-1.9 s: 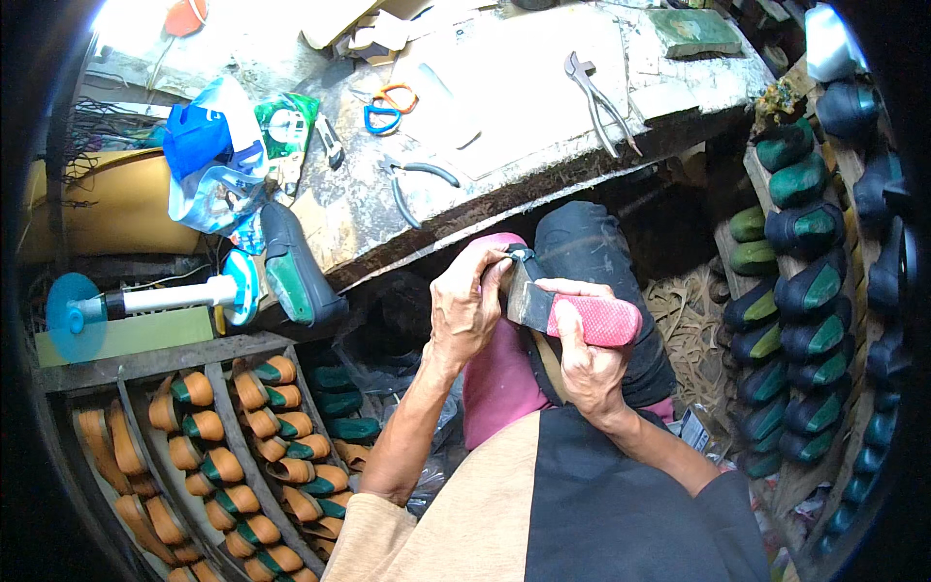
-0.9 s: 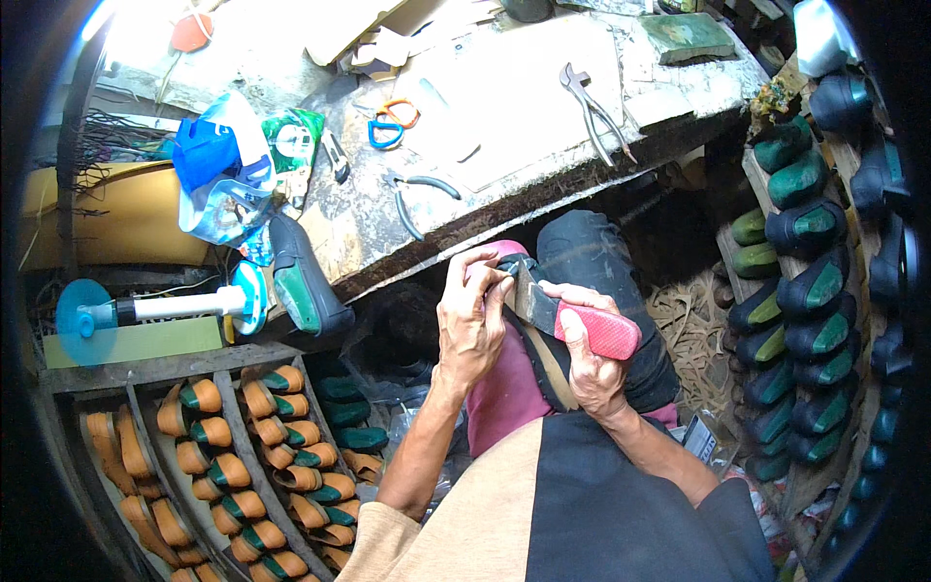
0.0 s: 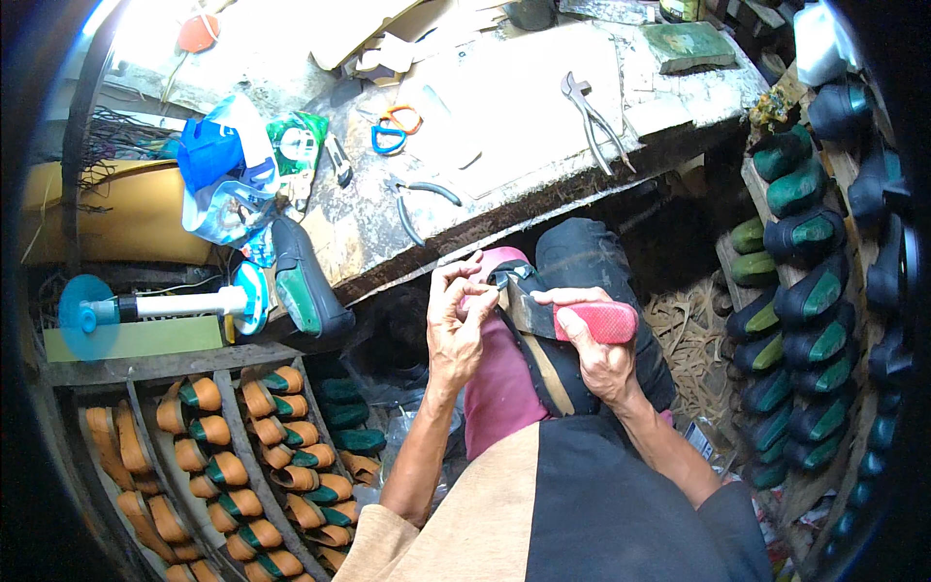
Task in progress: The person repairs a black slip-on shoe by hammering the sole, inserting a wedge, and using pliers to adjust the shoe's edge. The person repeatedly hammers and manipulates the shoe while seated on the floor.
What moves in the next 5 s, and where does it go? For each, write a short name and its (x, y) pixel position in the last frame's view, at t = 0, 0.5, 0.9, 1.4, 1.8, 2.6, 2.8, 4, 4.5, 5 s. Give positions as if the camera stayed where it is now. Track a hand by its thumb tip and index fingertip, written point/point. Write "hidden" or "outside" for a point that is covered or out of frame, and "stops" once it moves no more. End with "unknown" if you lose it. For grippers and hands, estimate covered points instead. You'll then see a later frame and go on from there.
black loafer on green last: (541, 352) (546, 344) (546, 347) (547, 353) (545, 345) (554, 348) (555, 345) (564, 346) (561, 342) (555, 346)
red-handled wide-blade knife: (570, 317) (576, 297) (577, 295) (572, 287) (573, 272) (551, 251) (547, 248) (509, 240) (507, 250) (556, 245)
left hand: (492, 296)/(491, 294) (501, 302)/(501, 300) (507, 317)/(506, 315) (506, 329)/(507, 330) (502, 326)/(504, 326) (523, 348)/(525, 343) (525, 351)/(527, 347) (538, 360)/(539, 356) (537, 357)/(527, 349) (512, 334)/(521, 329)
right hand: (567, 315)/(553, 304) (575, 293)/(566, 276) (578, 289)/(564, 277) (568, 283)/(556, 280) (575, 267)/(563, 252) (552, 246)/(539, 244) (547, 244)/(537, 242) (502, 252)/(507, 252) (501, 277)/(501, 272) (539, 241)/(551, 248)

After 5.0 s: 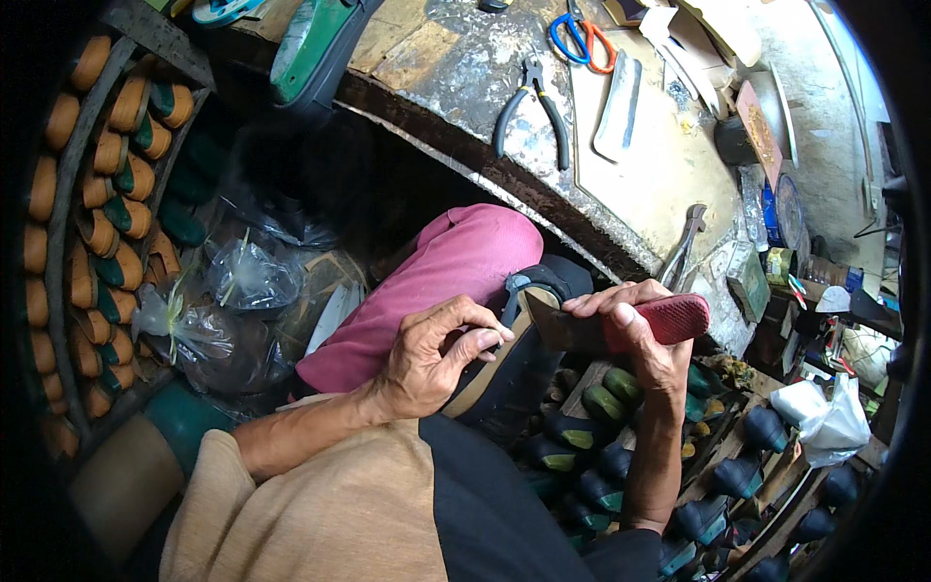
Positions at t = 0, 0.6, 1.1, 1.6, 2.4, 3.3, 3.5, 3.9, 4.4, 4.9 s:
black loafer on green last: (500, 361) (501, 359) (509, 365) (469, 382) (499, 354) (502, 358) (502, 359) (499, 359) (503, 339) (493, 340)
red-handled wide-blade knife: (620, 323) (612, 311) (592, 279) (614, 459) (544, 443) (582, 414) (587, 411) (604, 387) (745, 330) (720, 234)
left hand: (494, 329)/(502, 331) (490, 331)/(499, 328) (487, 343)/(498, 343) (562, 358)/(577, 346) (595, 325)/(593, 320) (601, 328)/(598, 322) (600, 327)/(597, 321) (603, 323)/(598, 319) (589, 232)/(596, 231) (547, 289)/(562, 250)
right hand: (614, 306)/(610, 316) (602, 295)/(597, 304) (550, 304)/(571, 280) (593, 471)/(601, 454) (527, 390)/(542, 376) (553, 366)/(562, 358) (559, 364)/(565, 354) (565, 349)/(566, 342) (717, 308)/(714, 319) (710, 239)/(731, 236)

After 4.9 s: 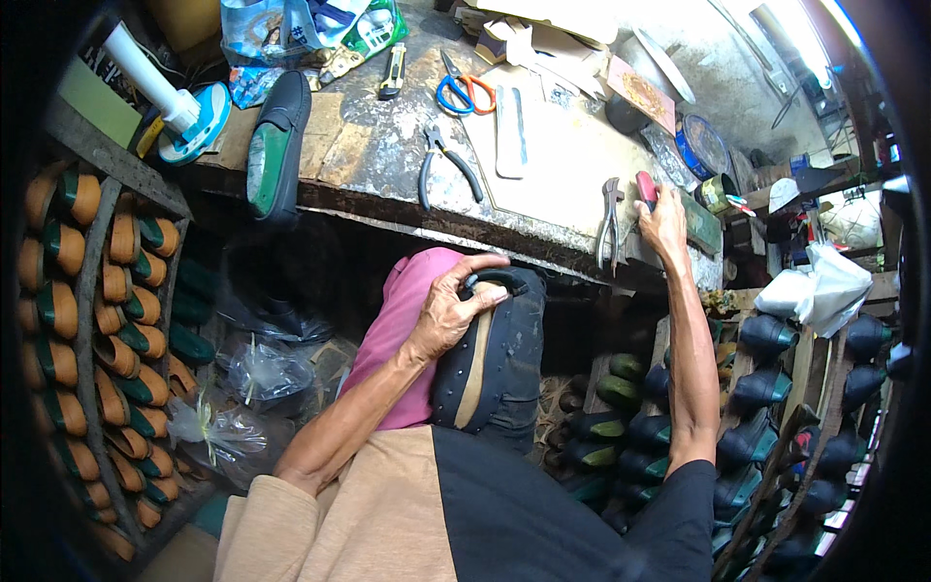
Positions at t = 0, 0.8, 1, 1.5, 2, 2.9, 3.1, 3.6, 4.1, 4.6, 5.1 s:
black loafer on green last: (477, 354) (578, 437) (529, 408) (474, 348) (474, 359) (489, 363) (486, 361) (496, 370) (495, 374) (493, 376) (476, 358)
red-handled wide-blade knife: (647, 195) (651, 215) stops
wooden-handled cobbler's hammer: hidden hidden hidden hidden hidden hidden hidden (624, 343) (590, 394) (593, 376) (560, 340)
left hand: (503, 296)/(505, 263) (557, 445)/(624, 433) (502, 463)/(570, 430) (495, 413)/(433, 308) (471, 340)/(469, 301) (494, 265)/(520, 277) (494, 258)/(527, 283) (507, 266)/(540, 298) (505, 267)/(536, 300) (504, 264)/(535, 298) (481, 346)/(460, 304)
right hand: (641, 203)/(659, 192) (549, 374)/(530, 372) (570, 395)/(524, 363) (493, 385)/(485, 322) (498, 386)/(484, 338) (533, 278)/(543, 288) (532, 284)/(535, 295) (605, 373)/(590, 381) (587, 397)/(596, 384) (576, 393)/(587, 399) (553, 355)/(558, 363)

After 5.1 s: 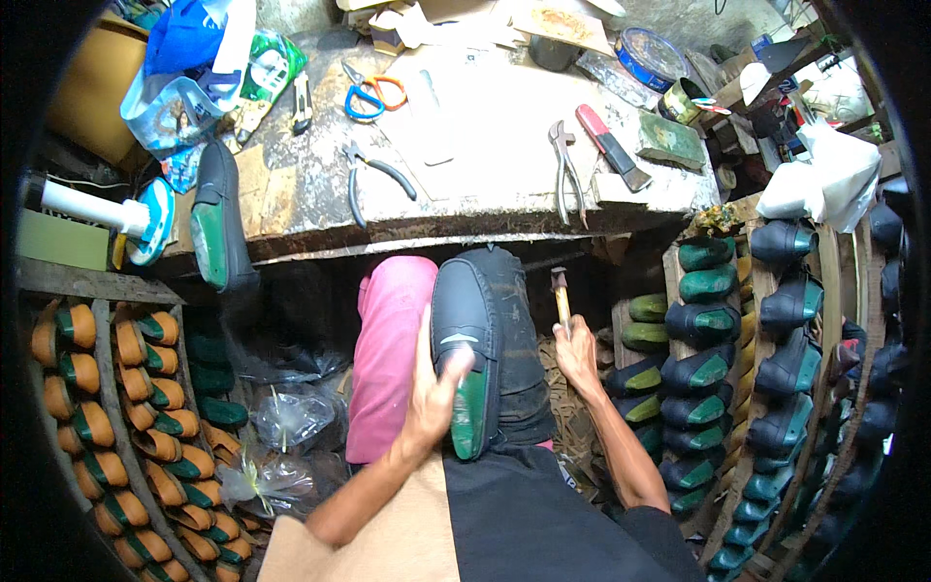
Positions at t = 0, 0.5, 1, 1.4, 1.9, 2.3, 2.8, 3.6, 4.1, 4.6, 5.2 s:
black loafer on green last: (465, 355) (446, 346) (458, 348) (370, 304) (279, 189) (278, 199) stops
black loafer on green last: (218, 218) (218, 218) (218, 218) (218, 218) (218, 218) (218, 215) (255, 265) (451, 325) (464, 379) (432, 361) (416, 337)
wooden-handled cobbler's hammer: (563, 306) (543, 292) (553, 313) (556, 297) hidden hidden hidden hidden hidden hidden hidden
left hand: (462, 345)/(436, 305) (463, 381)/(425, 330) (478, 386)/(434, 331) (389, 355)/(334, 295) (286, 207)/(250, 180) (234, 221)/(216, 215) (276, 360)/(254, 319) (456, 346)/(418, 281) (484, 426)/(457, 367) (433, 425)/(417, 383) (385, 319)/(345, 290)
right hand: (559, 323)/(568, 330) (540, 305)/(554, 320) (550, 342)/(559, 344) (553, 301)/(560, 305) (530, 273)/(538, 262) (568, 344)/(570, 338) (486, 321)/(486, 266) (490, 301)/(441, 302) (445, 282)/(428, 314) (453, 283)/(437, 309) (565, 179)/(590, 161)

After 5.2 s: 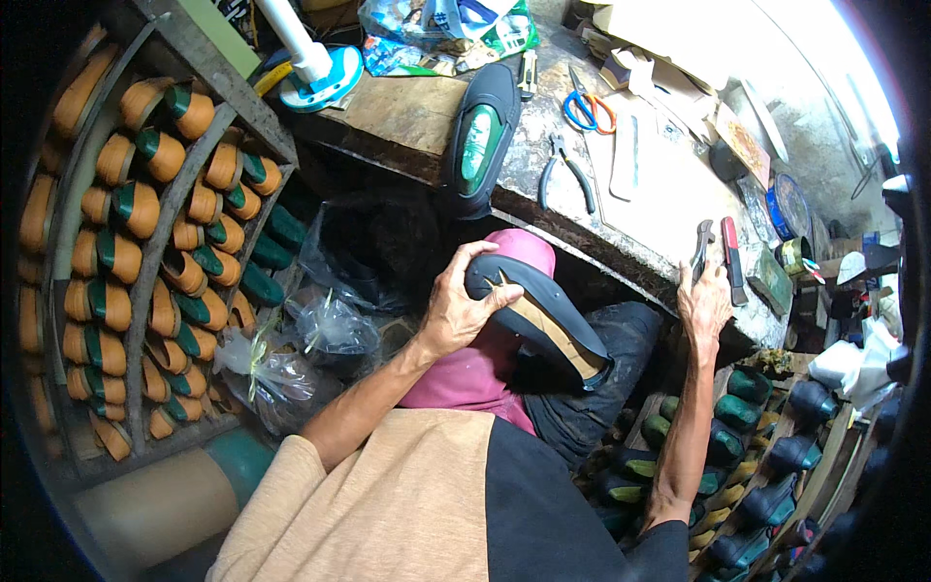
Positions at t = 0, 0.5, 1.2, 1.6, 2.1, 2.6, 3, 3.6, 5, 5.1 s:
black loafer on green last: (538, 320) (538, 324) (549, 331) (516, 327) (534, 323) (555, 334) (547, 331) (493, 343) (546, 335) (548, 338)
metal lasting pincers: (701, 250) (686, 294) (532, 437) (532, 437) (532, 437) (532, 437) (532, 437) (532, 437) (545, 410) (546, 397)
black-handled cutting pliers: (564, 172) (564, 172) (564, 172) (563, 163) (662, 270) (583, 356) (579, 352) (572, 179) stops
left hand: (518, 292)/(495, 248) (521, 283)/(520, 254) (591, 267)/(595, 251) (500, 249)/(532, 254) (558, 319)/(570, 256) (584, 351)/(600, 271) (569, 309)/(587, 265) (471, 355)/(488, 301) (546, 317)/(557, 277) (546, 331)/(557, 282)
right hand: (690, 266)/(713, 263) (688, 292)/(682, 297) (577, 335)/(587, 339) (538, 184)/(560, 186) (651, 297)/(648, 284) (600, 370)/(571, 374) (579, 374)/(593, 379) (574, 247)/(590, 231) (535, 443)/(544, 457) (537, 431)/(541, 449)

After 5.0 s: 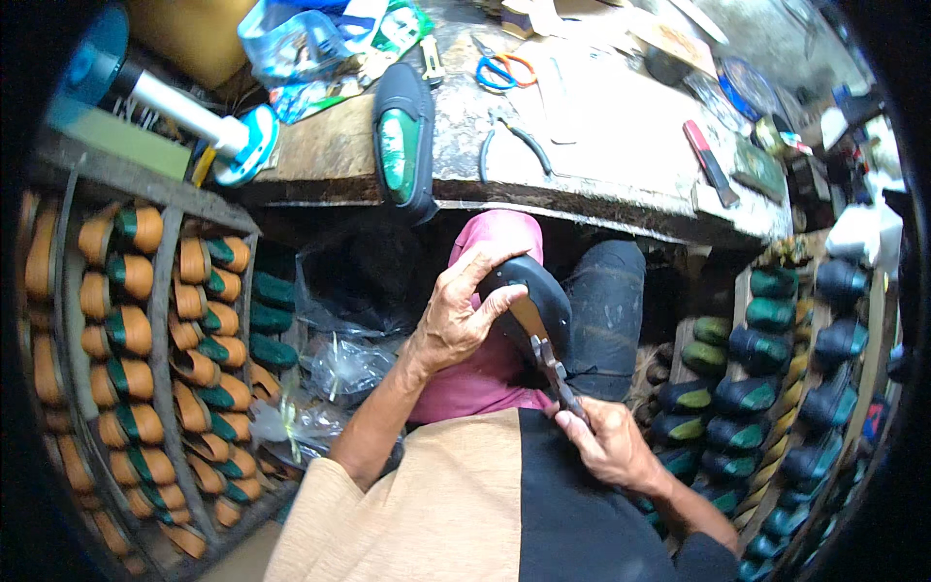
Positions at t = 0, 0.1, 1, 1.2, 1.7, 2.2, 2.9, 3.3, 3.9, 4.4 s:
black loafer on green last: (527, 313) (529, 315) (532, 322) (529, 322) (535, 325) (536, 316) (528, 317) (547, 298) (554, 295) (569, 302)
metal lasting pincers: (560, 384) (557, 372) (571, 363) (573, 362) (551, 378) (548, 377) (573, 322) (660, 161) (592, 81) (680, 131)
left hand: (523, 294)/(520, 249) (529, 307)/(523, 255) (520, 315)/(514, 284) (521, 321)/(515, 289) (531, 332)/(525, 291) (562, 308)/(534, 291) (544, 323)/(523, 289) (573, 267)/(548, 255) (588, 263)/(562, 250) (607, 274)/(578, 254)
right hand: (563, 420)/(578, 430) (559, 408)/(571, 423) (572, 402)/(566, 410) (575, 401)/(582, 413) (541, 416)/(559, 413) (540, 402)/(556, 393) (576, 354)/(583, 386) (647, 188)/(655, 196) (619, 100)/(601, 78) (674, 153)/(675, 143)

